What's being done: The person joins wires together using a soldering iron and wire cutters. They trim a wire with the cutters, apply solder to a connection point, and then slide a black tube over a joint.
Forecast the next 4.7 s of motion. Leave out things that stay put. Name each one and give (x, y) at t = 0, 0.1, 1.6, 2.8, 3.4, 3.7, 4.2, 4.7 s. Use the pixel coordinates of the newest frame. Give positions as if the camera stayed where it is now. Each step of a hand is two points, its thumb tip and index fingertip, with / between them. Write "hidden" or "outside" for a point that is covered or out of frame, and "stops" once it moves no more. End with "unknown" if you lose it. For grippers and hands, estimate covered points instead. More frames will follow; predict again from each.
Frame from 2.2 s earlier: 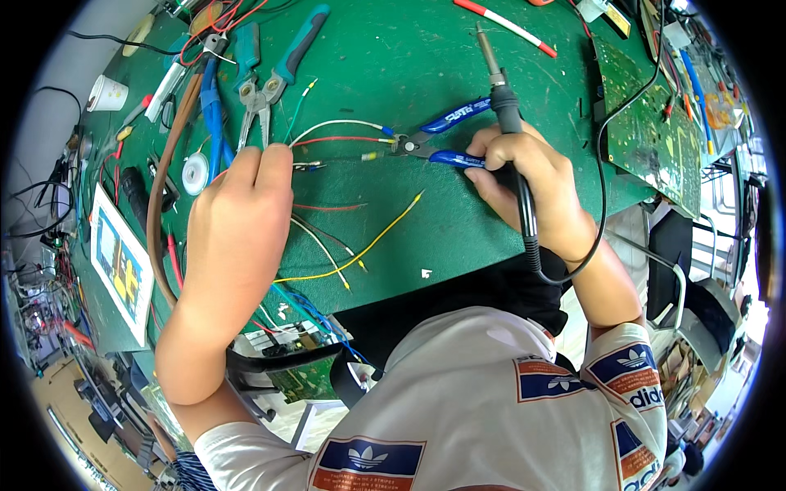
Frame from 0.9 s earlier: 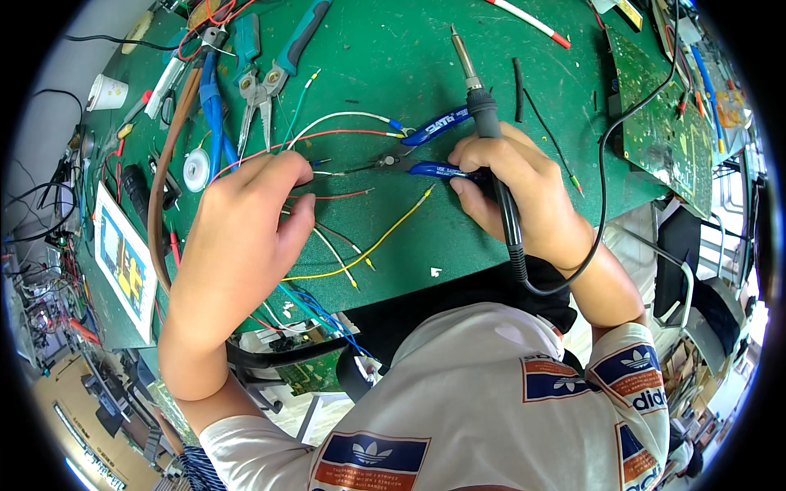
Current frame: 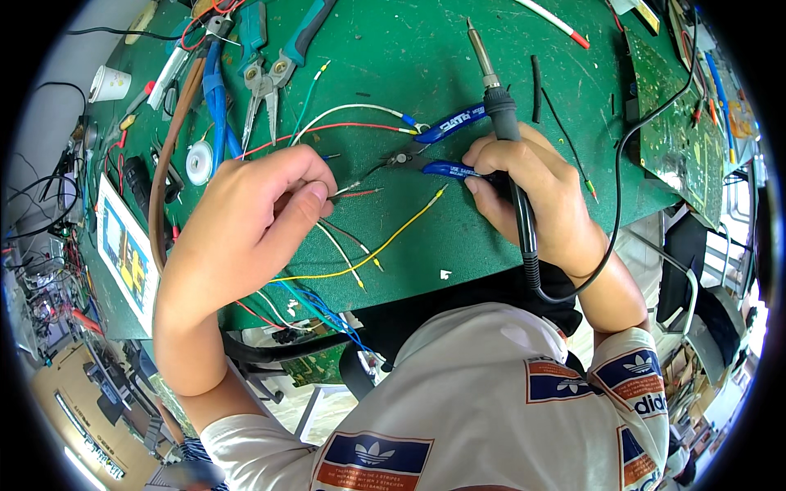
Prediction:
soldering iron: (504, 122) (503, 122) (510, 122) (496, 133) (495, 133) (512, 130) (571, 120) (567, 121)
blue-handled wire cutters: (432, 149) (432, 149) (439, 155) (443, 159) (441, 164) (444, 164) (438, 169) (438, 169)
white wire with stripped end: (343, 190) (343, 192) (333, 185) (353, 201) (341, 217) (333, 220) stops
thin solder wire: hidden hidden hidden hidden hidden hidden (263, 191) (282, 180)
left hand: (318, 188)/(319, 196) (319, 191)/(320, 198) (313, 202)/(311, 185) (325, 220)/(322, 211) (332, 242)/(338, 203) (302, 190)/(300, 168) (284, 180)/(276, 163) (265, 191)/(260, 193)
right hand: (481, 180)/(483, 168) (480, 182)/(483, 168) (484, 186)/(487, 164) (474, 194)/(476, 181) (467, 204)/(475, 180) (471, 206)/(487, 174) (654, 234)/(586, 91) (678, 188)/(580, 104)

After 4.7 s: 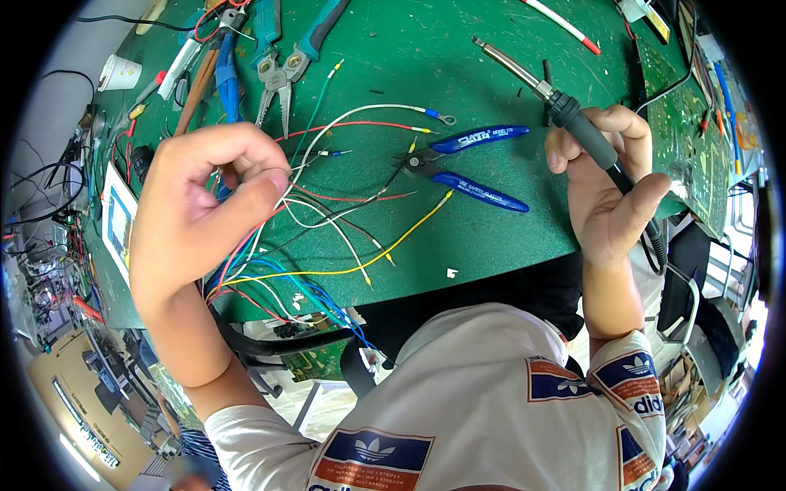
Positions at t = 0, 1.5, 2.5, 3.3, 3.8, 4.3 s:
soldering iron: (577, 125) (515, 242) (494, 246) (498, 254) (498, 244) (497, 246)
thin solder wire: (295, 172) (274, 165) (298, 177) (308, 180) (323, 176) (322, 176)
left hand: (277, 182)/(272, 184) (254, 164)/(234, 172) (272, 166)/(252, 168) (278, 166)/(260, 167) (290, 168)/(272, 167) (290, 167)/(275, 169)
right hand: (683, 196)/(590, 110) (522, 292)/(533, 227) (510, 289)/(513, 225) (503, 304)/(513, 236) (511, 281)/(517, 231) (510, 276)/(520, 232)

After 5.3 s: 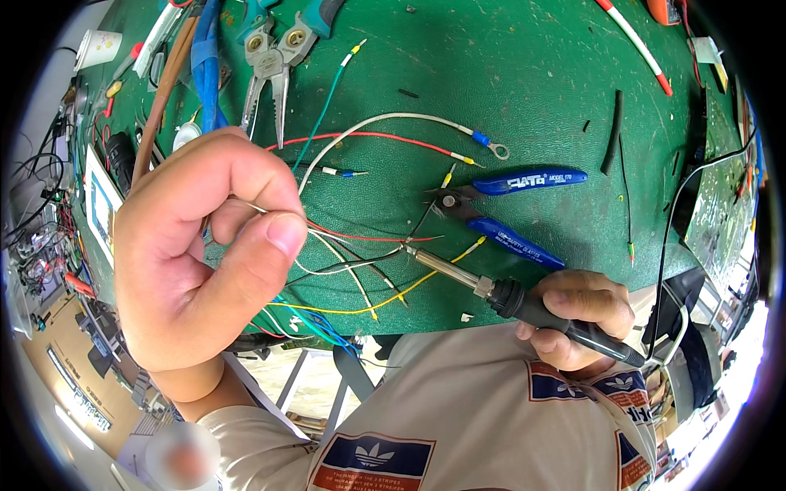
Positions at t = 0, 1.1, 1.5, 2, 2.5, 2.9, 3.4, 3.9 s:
soldering iron: (526, 306) (529, 305) (530, 303) (531, 302) (544, 304) (544, 303) (546, 302) (552, 299)
white wire with stripped end: (346, 268) (346, 268) (346, 268) (346, 268) (346, 268) (381, 257) (377, 242) (368, 222)
thin solder wire: (335, 233) (341, 236) (340, 237) (333, 232) (345, 198) (345, 200) (338, 194) (323, 182)
left hand: (289, 231)/(267, 218) (294, 232)/(273, 219) (293, 232)/(271, 218) (290, 226)/(271, 213) (339, 282)/(334, 249) (344, 286)/(340, 260) (335, 269)/(334, 265) (325, 237)/(328, 228)
right hand: (530, 338)/(551, 299) (520, 346)/(544, 300) (522, 344)/(546, 296) (523, 342)/(549, 297) (537, 344)/(565, 295) (533, 346)/(564, 294) (535, 344)/(567, 293) (541, 333)/(574, 288)

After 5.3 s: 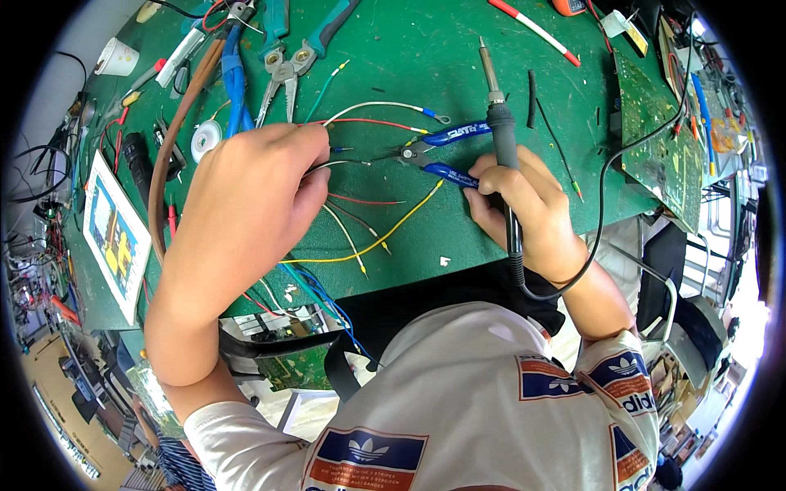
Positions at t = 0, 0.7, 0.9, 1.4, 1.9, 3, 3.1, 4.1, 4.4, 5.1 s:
soldering iron: (504, 135) (566, 101) (564, 96) (507, 46) (466, 53) (472, 62) (475, 57) (460, 62) (452, 67) (467, 37)
blue-handled wire cutters: (442, 155) (500, 105) (495, 106) (501, 112) stops
black wire with yellow ferrule: (387, 156) (402, 144) (402, 141) (402, 121) (401, 131) (412, 156) (413, 148) (404, 148) (403, 153) (380, 120)
white wire with stripped end: (336, 163) (337, 141) (335, 142) (331, 137) (334, 143) (354, 182) (357, 175) (345, 159) (347, 166) (331, 140)
left hand: (313, 171)/(305, 159) (308, 153)/(298, 145) (303, 154)/(292, 146) (307, 161)/(293, 161) (313, 164)/(296, 160) (323, 216)/(311, 196) (324, 206)/(314, 188) (324, 186)/(308, 178) (328, 189)/(320, 178) (301, 167)/(288, 170)
right hand: (480, 192)/(486, 183) (531, 142)/(549, 136) (528, 142)/(548, 135) (445, 142)/(480, 107) (421, 136)/(439, 120) (426, 155)/(449, 136) (426, 148)/(450, 127) (423, 156)/(432, 121) (422, 159)/(429, 123) (512, 153)/(468, 53)

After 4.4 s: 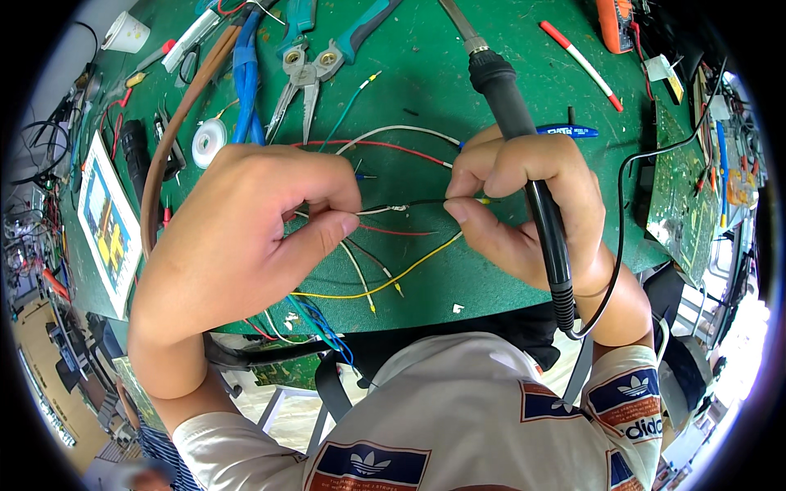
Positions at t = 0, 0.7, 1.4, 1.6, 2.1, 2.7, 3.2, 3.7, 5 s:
soldering iron: (508, 108) (546, 87) (589, 99) (579, 84) (587, 71) (605, 79) (612, 111) (534, 194) (494, 188)
black wire with yellow ferrule: (437, 201) (416, 155) (400, 77) (413, 87) (446, 65) hidden hidden (400, 88) (387, 76)
white wire with stripped end: (372, 211) (357, 171) (356, 98) (367, 105) (402, 73) (407, 60) (386, 88) (331, 115) (319, 112)
left hand: (345, 229)/(338, 215) (315, 194)/(300, 198) (328, 146)/(332, 146) (338, 148)/(347, 143) (372, 111)/(375, 107) (385, 96)/(384, 96) (356, 122)/(347, 144) (302, 145)/(292, 159) (294, 141)/(285, 156)
right hand: (455, 206)/(476, 177) (571, 246)/(536, 101) (659, 231)/(619, 105) (635, 151)/(601, 79) (611, 106)/(598, 66) (605, 96)/(592, 53) (593, 109)/(604, 86) (532, 259)/(576, 196) (495, 253)/(528, 190)

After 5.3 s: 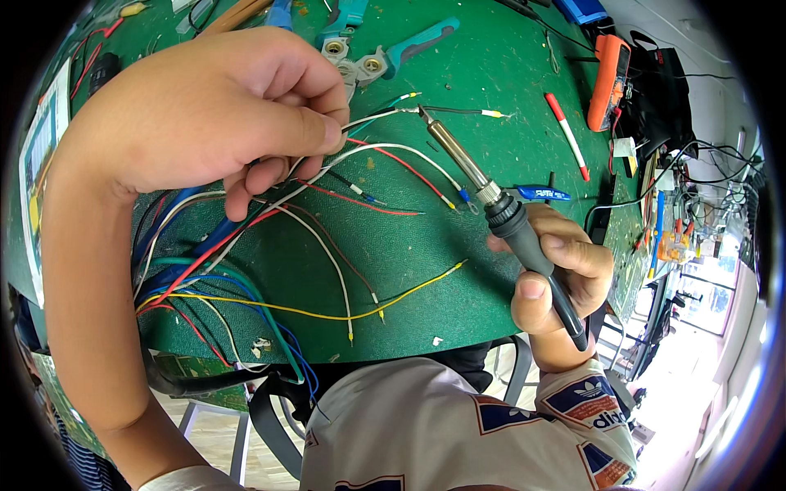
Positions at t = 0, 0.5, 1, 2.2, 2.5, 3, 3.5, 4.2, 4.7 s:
soldering iron: (517, 236) (516, 238) (511, 238) (509, 234) (514, 231) (517, 231) (589, 203) (592, 153) (585, 155)
black wire with yellow ferrule: (463, 112) (462, 111) (459, 111) (454, 105) (451, 104) (460, 105) (464, 111) (486, 182) (491, 195)
white wire with stripped end: (371, 118) (371, 117) (371, 116) (370, 117) (369, 117) (370, 114) (373, 117) (402, 174) (410, 190)
left hand: (333, 138)/(306, 151) (335, 138)/(308, 151) (336, 137)/(311, 151) (334, 137)/(310, 148) (334, 139)/(309, 149) (333, 136)/(312, 144) (334, 138)/(316, 149) (345, 188)/(331, 192) (366, 197)/(354, 197)
right hand: (500, 293)/(546, 242) (511, 301)/(550, 246) (495, 297)/(538, 244) (492, 294)/(533, 243) (498, 294)/(540, 242) (501, 292)/(545, 240) (565, 282)/(612, 218) (492, 209)/(556, 191) (497, 211)/(555, 200)

